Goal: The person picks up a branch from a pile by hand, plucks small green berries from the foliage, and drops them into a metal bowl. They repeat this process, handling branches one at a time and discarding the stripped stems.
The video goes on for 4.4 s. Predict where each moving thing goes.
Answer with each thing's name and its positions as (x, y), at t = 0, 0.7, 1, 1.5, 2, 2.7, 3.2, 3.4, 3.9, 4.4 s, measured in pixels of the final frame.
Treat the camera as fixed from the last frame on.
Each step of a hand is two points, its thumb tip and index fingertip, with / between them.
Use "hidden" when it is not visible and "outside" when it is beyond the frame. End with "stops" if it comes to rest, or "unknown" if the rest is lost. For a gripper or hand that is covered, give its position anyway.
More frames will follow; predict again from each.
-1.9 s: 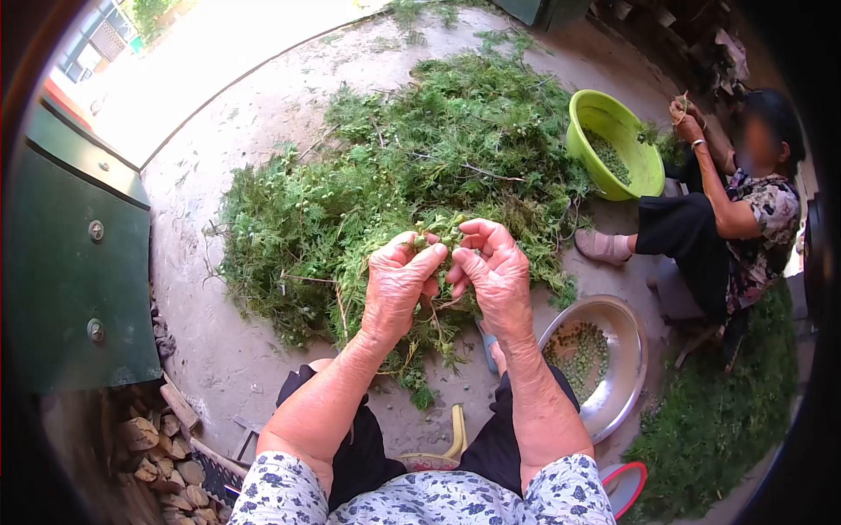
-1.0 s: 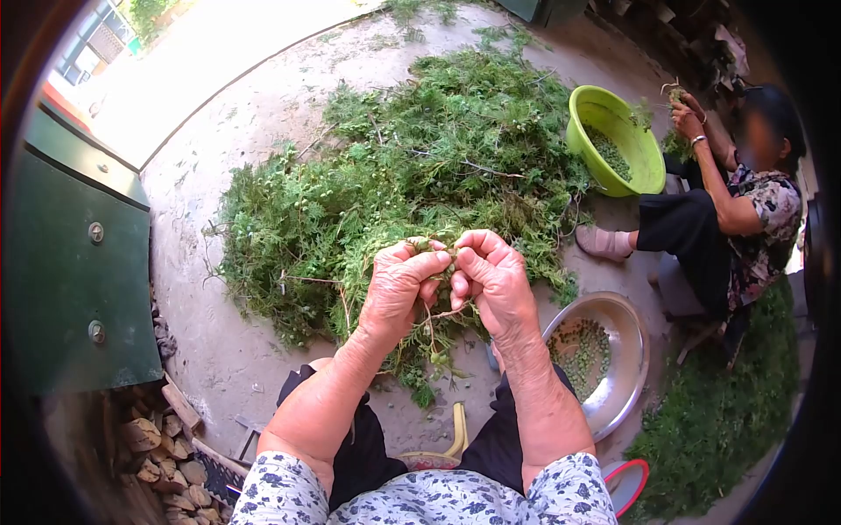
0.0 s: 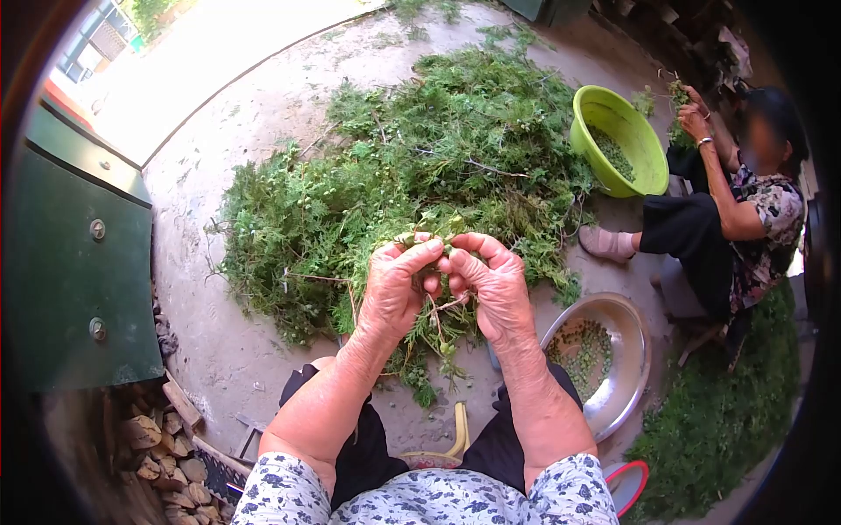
green cypress branch with berries: (432, 289) (430, 290) (438, 287) (437, 288) (436, 292) (433, 291) (435, 292) (433, 285) (440, 281) (465, 290)
left hand: (435, 241)/(433, 241) (432, 241)/(429, 249) (446, 248)/(440, 251) (453, 250)/(442, 261) (446, 246)/(441, 256) (446, 245)/(438, 256) (455, 250)/(454, 255) (454, 249)/(451, 249) (459, 251)/(462, 247) (473, 255)/(475, 252)
right hand: (456, 253)/(455, 243) (486, 236)/(470, 234) (471, 244)/(457, 234) (479, 241)/(470, 241) (459, 250)/(460, 235) (460, 259)/(453, 237) (481, 253)/(471, 243) (513, 234)/(504, 226) (483, 247)/(475, 225) (495, 259)/(485, 238)

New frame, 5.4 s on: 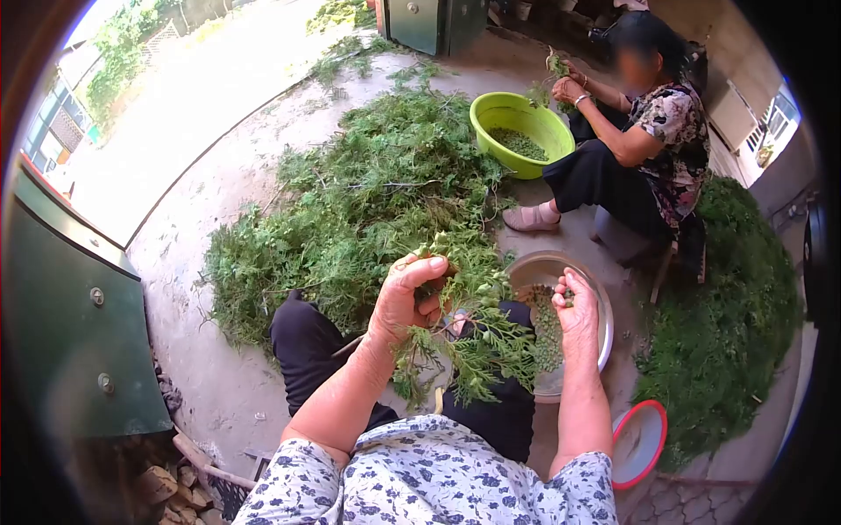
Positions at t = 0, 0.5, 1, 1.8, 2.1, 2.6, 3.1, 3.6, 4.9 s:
green cypress branch with berries: (457, 312) (444, 370) (445, 391) (434, 390) (453, 382) (474, 388) (452, 397) (448, 397) (444, 391)
left hand: (437, 259)/(448, 268) (440, 337)/(447, 326) (467, 358)/(474, 351) (464, 372)/(465, 371) (481, 373)/(485, 361) (493, 380)/(490, 371) (470, 388)/(462, 392) (466, 383)/(462, 388) (459, 369)/(459, 372)
right hand: (570, 273)/(567, 269) (597, 309)/(597, 302) (477, 360)/(479, 342) (494, 357)/(487, 351) (520, 364)/(515, 353) (518, 373)/(520, 367) (500, 368)/(493, 363) (500, 359)/(493, 357) (467, 372)/(466, 364)

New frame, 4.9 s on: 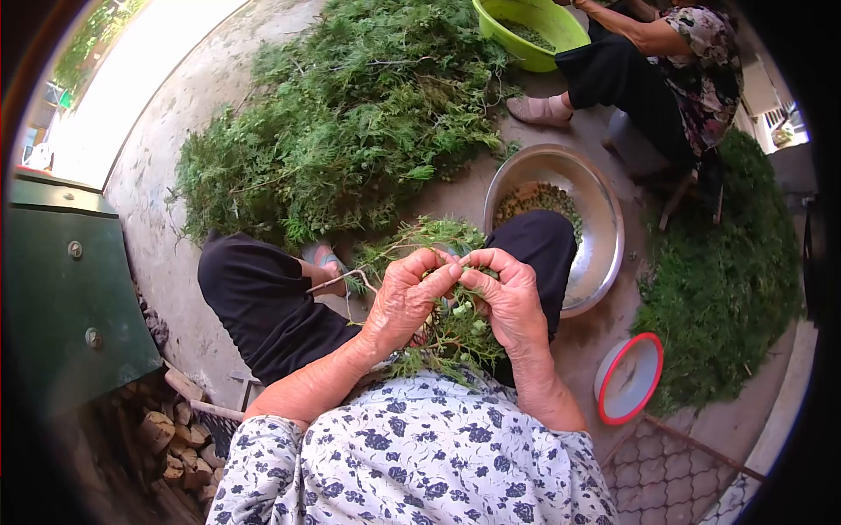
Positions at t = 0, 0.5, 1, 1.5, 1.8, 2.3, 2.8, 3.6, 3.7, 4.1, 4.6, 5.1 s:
green cypress branch with berries: (436, 299) (444, 292) (447, 293) (467, 296) (468, 293) (460, 303) (469, 295) (454, 279) (448, 281) (442, 269) (449, 283) (450, 282)
left hand: (457, 269)/(457, 274) (437, 244)/(439, 231) (445, 243)/(443, 225) (476, 283)/(478, 277) (476, 273)/(478, 274) (474, 286)/(466, 282) (482, 277)/(475, 280) (461, 258)/(461, 254) (462, 262)/(463, 257) (447, 253)/(447, 246) (455, 274)/(454, 268) (454, 279)/(457, 270)
right hand: (468, 273)/(466, 262) (599, 251)/(605, 236) (484, 291)/(496, 251) (496, 288)/(509, 254) (501, 286)/(515, 254) (478, 281)/(483, 258) (518, 256)/(516, 252) (476, 249)/(481, 235) (470, 251)/(474, 240) (525, 240)/(512, 234) (484, 257)/(480, 241) (545, 233)/(540, 225)

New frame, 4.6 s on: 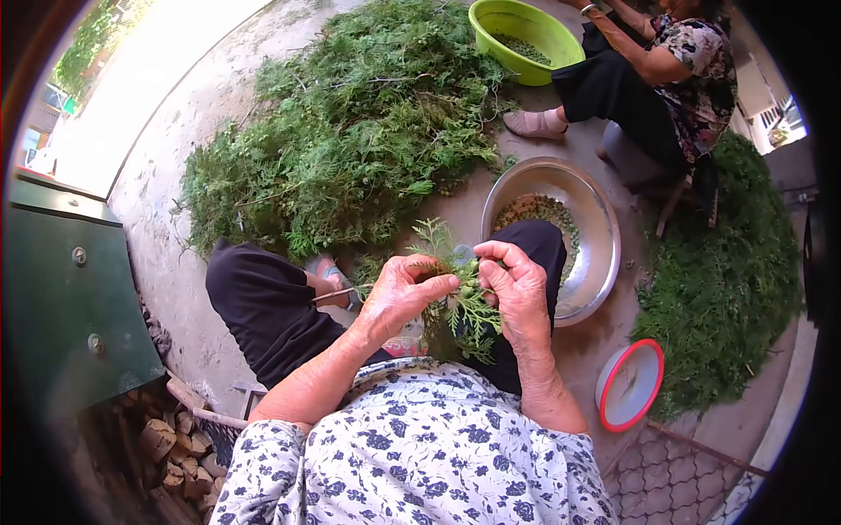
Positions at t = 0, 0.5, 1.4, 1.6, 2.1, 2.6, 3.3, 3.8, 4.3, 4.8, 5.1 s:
green cypress branch with berries: (447, 291) (447, 290) (448, 291) (449, 293) (445, 285) (437, 283) (444, 286) (444, 280) (433, 276) (433, 278) (440, 279)
left hand: (452, 283)/(451, 277) (451, 287)/(454, 279) (454, 283)/(457, 272) (457, 281)/(461, 272) (450, 273)/(451, 265) (447, 269)/(447, 265) (459, 286)/(460, 277) (455, 285)/(456, 278) (439, 258)/(439, 262) (445, 272)/(443, 268) (452, 277)/(449, 270)
right hand: (479, 266)/(476, 252) (537, 243)/(532, 235) (462, 278)/(462, 264) (477, 267)/(471, 268) (476, 267)/(472, 269) (500, 249)/(491, 248) (470, 280)/(476, 271) (525, 254)/(528, 242) (549, 255)/(550, 251) (488, 261)/(493, 257) (515, 249)/(495, 245)

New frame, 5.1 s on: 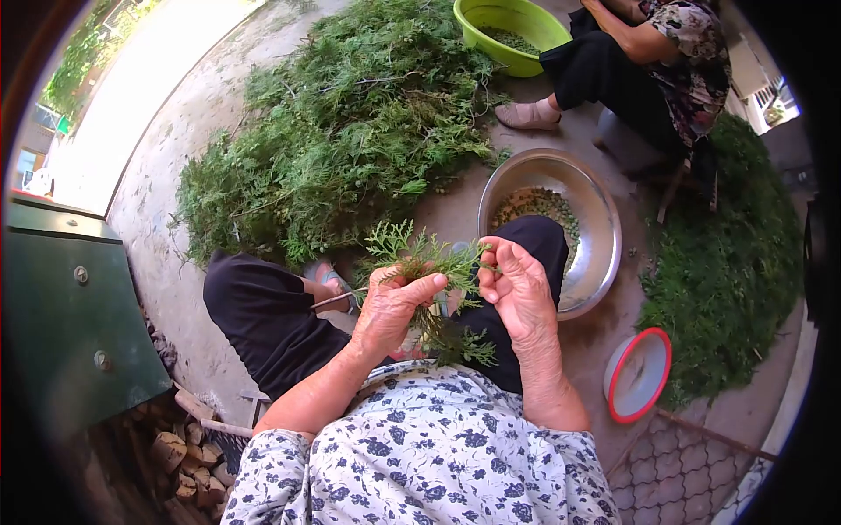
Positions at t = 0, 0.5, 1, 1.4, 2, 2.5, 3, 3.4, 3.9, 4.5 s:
green cypress branch with berries: (431, 281) (422, 282) (416, 276) (436, 279) (439, 281) (442, 279) (431, 274) (435, 260) (443, 246) (427, 258)
left hand: (443, 278)/(440, 271) (431, 267)/(429, 270) (422, 237)/(428, 242) (453, 290)/(456, 269) (451, 281)/(450, 275) (455, 280)/(454, 276) (438, 240)/(444, 241) (415, 214)/(432, 217) (424, 252)/(420, 236) (423, 247)/(429, 244)
right hand: (507, 246)/(487, 243) (580, 241)/(582, 235) (438, 309)/(452, 288) (461, 283)/(465, 271) (478, 263)/(462, 263) (474, 270)/(473, 266) (462, 292)/(468, 275) (448, 250)/(445, 261) (487, 222)/(478, 230) (464, 239)/(456, 246)

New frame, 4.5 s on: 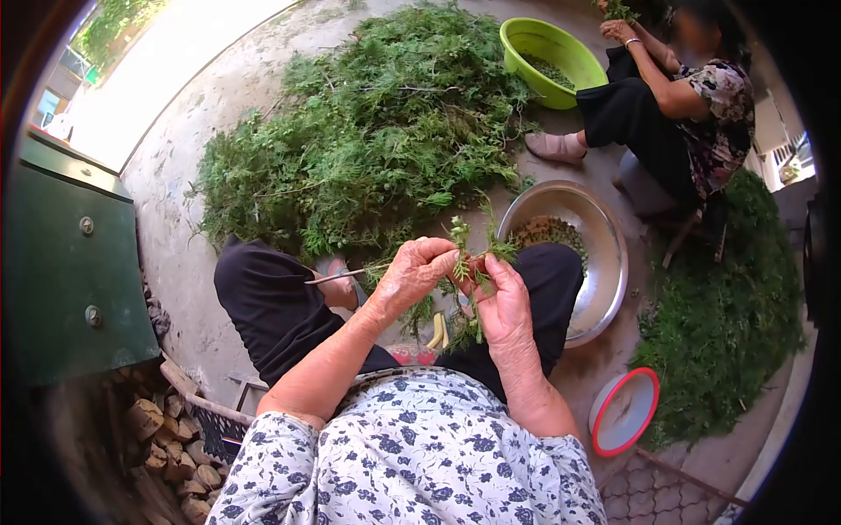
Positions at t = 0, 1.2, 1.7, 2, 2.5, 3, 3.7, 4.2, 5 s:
green cypress branch with berries: (457, 268) (495, 241) (453, 259) (442, 271) (405, 277) (416, 286) (420, 287) (419, 287) (436, 294)
left hand: (455, 257)/(459, 255) (507, 244)/(508, 242) (469, 256)/(466, 252) (461, 277)/(460, 275) (424, 274)/(421, 275) (434, 288)/(431, 285) (439, 281)/(432, 283) (439, 282)/(435, 284) (466, 291)/(464, 286)
right hand: (495, 254)/(487, 260) (597, 267)/(593, 258) (532, 250)/(535, 249) (531, 248)/(522, 249) (555, 244)/(542, 246) (507, 256)/(482, 272) (484, 281)/(480, 275) (530, 270)/(524, 265) (504, 267)/(492, 269)

